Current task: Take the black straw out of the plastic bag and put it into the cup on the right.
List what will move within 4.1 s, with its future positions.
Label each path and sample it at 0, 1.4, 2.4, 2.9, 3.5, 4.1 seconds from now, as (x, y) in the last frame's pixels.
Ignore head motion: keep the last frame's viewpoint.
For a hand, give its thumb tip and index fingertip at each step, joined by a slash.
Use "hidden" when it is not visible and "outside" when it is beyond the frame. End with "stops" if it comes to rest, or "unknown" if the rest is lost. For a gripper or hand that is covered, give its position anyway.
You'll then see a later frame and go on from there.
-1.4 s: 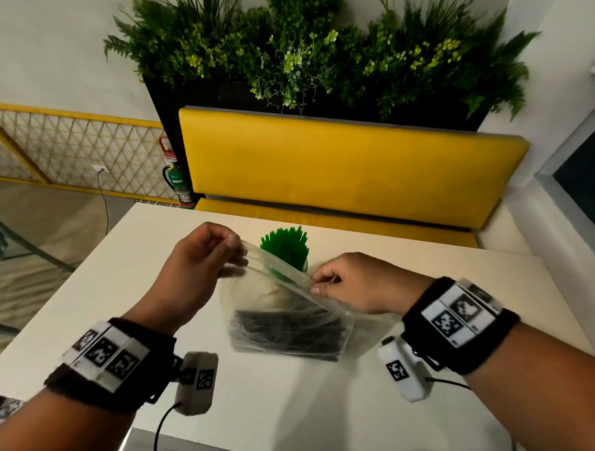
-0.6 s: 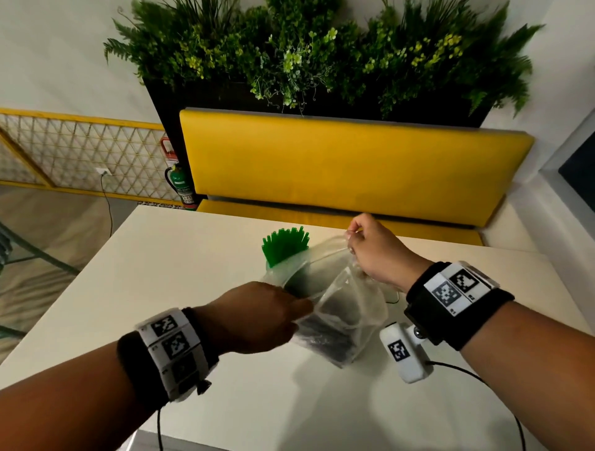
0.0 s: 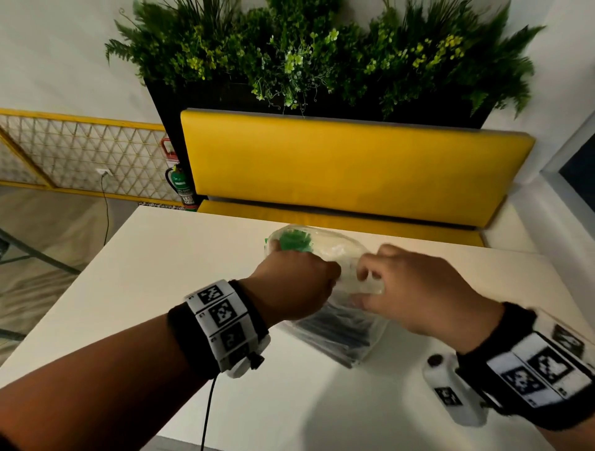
clear plastic bag: (335, 298) (335, 284) (328, 339) (326, 360) (349, 391) (353, 369)
bundle of wrapped black straws: hidden hidden hidden (356, 342) (361, 223) (363, 267)
left hand: (331, 279)/(326, 282) (368, 312)/(354, 316) (355, 330)/(355, 330) (350, 359)/(351, 350) (378, 211)/(375, 207) (382, 271)/(370, 257)
right hand: (347, 294)/(358, 275) (370, 294)/(363, 267) (353, 334)/(342, 304) (360, 375)/(352, 324) (380, 342)/(374, 301) (382, 340)/(376, 308)

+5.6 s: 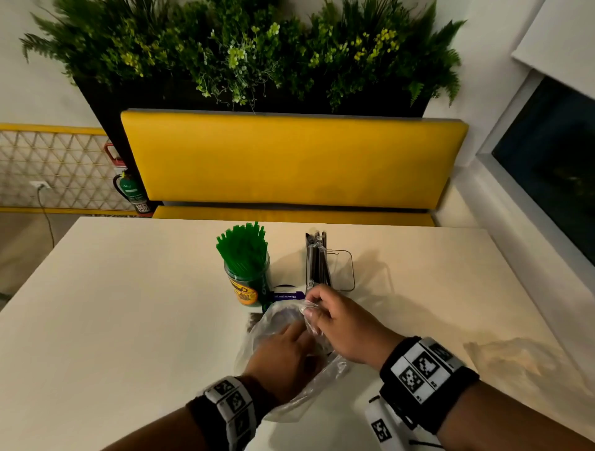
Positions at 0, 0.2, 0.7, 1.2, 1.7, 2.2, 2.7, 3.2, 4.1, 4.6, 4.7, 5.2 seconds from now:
clear plastic bag: (293, 358) (292, 362) (282, 356) (282, 356) (299, 355) (295, 359) (314, 336) (303, 331) (317, 334) (285, 342) (284, 344) (294, 360)
bundle of wrapped black straws: hidden hidden hidden hidden (315, 347) (296, 226) (326, 235) (344, 252) hidden hidden hidden hidden
left hand: (324, 361)/(319, 353) (331, 360)/(308, 352) (315, 353)/(309, 341) (317, 364)/(313, 352) (314, 360)/(318, 351) (308, 209)/(303, 198) (342, 219)/(329, 216) (334, 247)/(318, 222) (329, 325)/(321, 328) (310, 347)/(314, 322) (311, 343)/(309, 325) (317, 367)/(322, 368)
right hand: (304, 310)/(307, 312) (310, 306)/(311, 306) (296, 318)/(287, 313) (312, 366)/(305, 317) (346, 356)/(320, 307) (355, 332)/(320, 300) (351, 327)/(329, 288) (346, 322)/(327, 287) (332, 315)/(323, 294) (328, 316)/(299, 298) (329, 317)/(300, 308) (337, 364)/(324, 324)

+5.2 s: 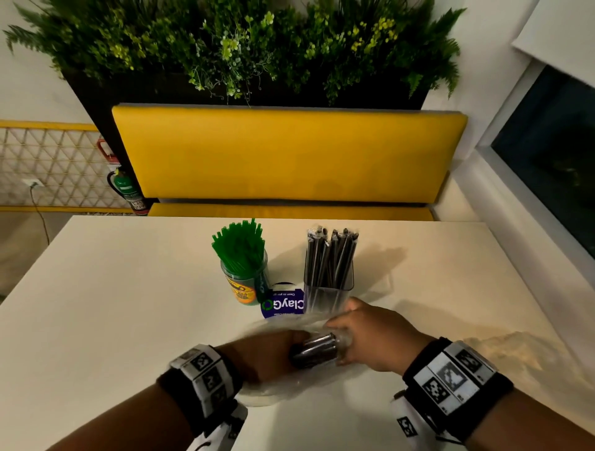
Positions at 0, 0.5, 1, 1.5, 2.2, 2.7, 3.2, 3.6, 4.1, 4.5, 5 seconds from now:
clear plastic bag: (293, 361) (290, 375) (305, 356) (303, 352) (301, 343) (287, 358) (296, 358) (292, 354) (325, 349) (293, 354) (307, 340)
bundle of wrapped black straws: (313, 351) (293, 270) (311, 232) (327, 254) hidden hidden hidden hidden hidden hidden hidden
bundle of wrapped black straws: hidden hidden hidden hidden hidden hidden (311, 355) (318, 354) (297, 323) (276, 233) (313, 215)
left hand: (316, 368)/(321, 368) (314, 261)/(316, 245) (326, 218)/(317, 211) (344, 234)/(315, 182) (323, 345)/(322, 351) (314, 370)/(313, 346) (324, 358)/(325, 348) (323, 367)/(327, 353) (318, 330)/(321, 319) (295, 209)/(291, 200) (323, 188)/(320, 182)
right hand: (337, 364)/(324, 323) (356, 358)/(321, 336) (356, 329)/(327, 294) (354, 331)/(330, 293) (340, 327)/(314, 290) (335, 351)/(297, 306) (320, 351)/(321, 324) (331, 371)/(309, 309) (351, 337)/(349, 331) (350, 330)/(323, 313) (362, 325)/(336, 313)

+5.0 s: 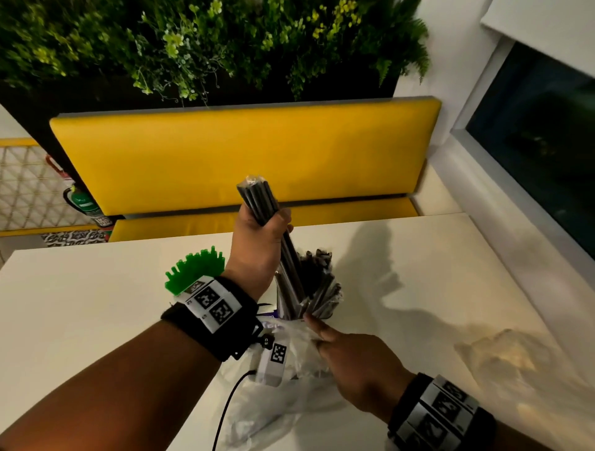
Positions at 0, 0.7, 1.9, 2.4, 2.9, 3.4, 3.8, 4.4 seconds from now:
clear plastic bag: (284, 386) (268, 399) outside outside (237, 444) (301, 418) stops
bundle of wrapped black straws: hidden hidden hidden hidden (274, 386) (253, 366) (202, 270) (265, 244)
left hand: (286, 210)/(280, 204) (320, 298)/(330, 260) (280, 400)/(278, 381) unknown
right hand: (345, 362)/(315, 347) (332, 361)/(306, 338) (283, 426)/(248, 383) (310, 407)/(296, 395) (336, 393)/(339, 394) (347, 374)/(345, 367) (341, 379)/(352, 353) (312, 323)/(313, 318)

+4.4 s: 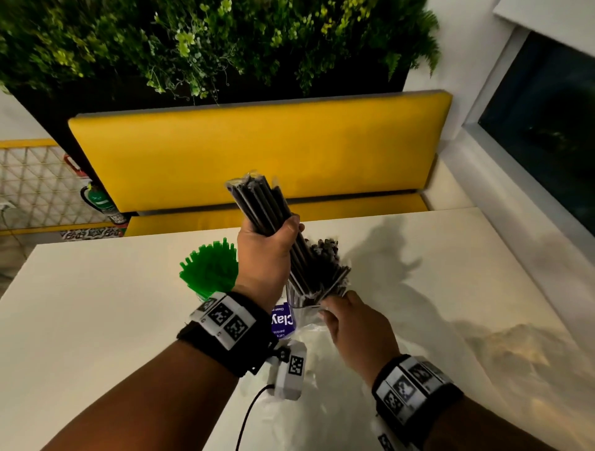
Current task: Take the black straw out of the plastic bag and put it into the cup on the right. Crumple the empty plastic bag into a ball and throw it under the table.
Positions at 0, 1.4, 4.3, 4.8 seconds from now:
clear plastic bag: (321, 395) (321, 395) (538, 390) outside
yellowish translucent plastic bag: (530, 367) (530, 367) (423, 417) (417, 348)
left hand: (296, 218)/(287, 210) (336, 294)/(335, 250) (498, 392)/(509, 335) (485, 319)/(469, 275)
right hand: (322, 313)/(323, 308) (323, 303)/(324, 297) (466, 354)/(451, 318) (483, 281)/(475, 285)

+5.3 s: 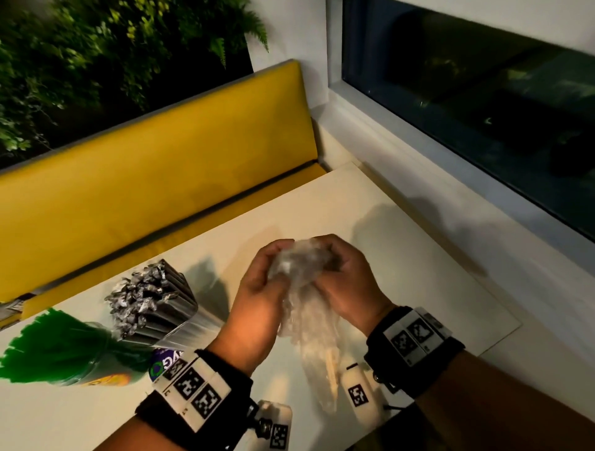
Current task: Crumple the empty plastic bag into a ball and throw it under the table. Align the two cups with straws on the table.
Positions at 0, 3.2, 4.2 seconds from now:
round cup of green straws: (70, 353) (70, 353) (82, 308)
clear square cup: (172, 321) (172, 321) (151, 286)

